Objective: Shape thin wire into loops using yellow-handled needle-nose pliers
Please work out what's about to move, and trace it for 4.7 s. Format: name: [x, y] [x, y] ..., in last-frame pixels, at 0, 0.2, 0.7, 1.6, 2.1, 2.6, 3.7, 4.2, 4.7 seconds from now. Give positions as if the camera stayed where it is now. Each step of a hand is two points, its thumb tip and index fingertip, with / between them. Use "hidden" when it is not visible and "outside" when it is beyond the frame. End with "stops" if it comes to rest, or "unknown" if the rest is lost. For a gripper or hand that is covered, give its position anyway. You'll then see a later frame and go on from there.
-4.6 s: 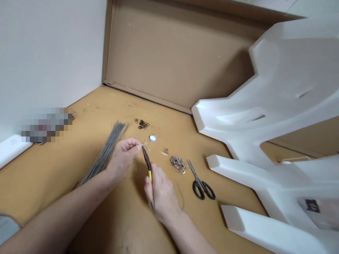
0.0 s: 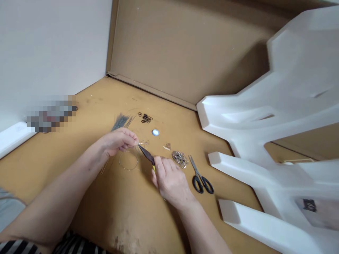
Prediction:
yellow-handled needle-nose pliers: [153, 162] [154, 162] [153, 163] [158, 162] [159, 162] [158, 162] [159, 159] [144, 177] [139, 179]
thin wire piece: [139, 144] [140, 143] [143, 134] [146, 137] [148, 136] [148, 136] [145, 138] [145, 136] [150, 141]
left hand: [138, 146]/[133, 145] [140, 146]/[135, 144] [143, 135]/[138, 136] [148, 137]/[143, 139] [149, 137]/[144, 140] [150, 137]/[145, 139] [146, 140]/[141, 140] [146, 136]/[141, 136] [150, 142]/[146, 141]
right hand: [153, 167]/[152, 157] [154, 168]/[152, 158] [161, 164]/[146, 166] [165, 162]/[155, 167] [166, 164]/[156, 167] [164, 162]/[156, 167] [167, 159]/[154, 165] [143, 185]/[140, 174] [138, 188]/[136, 173]

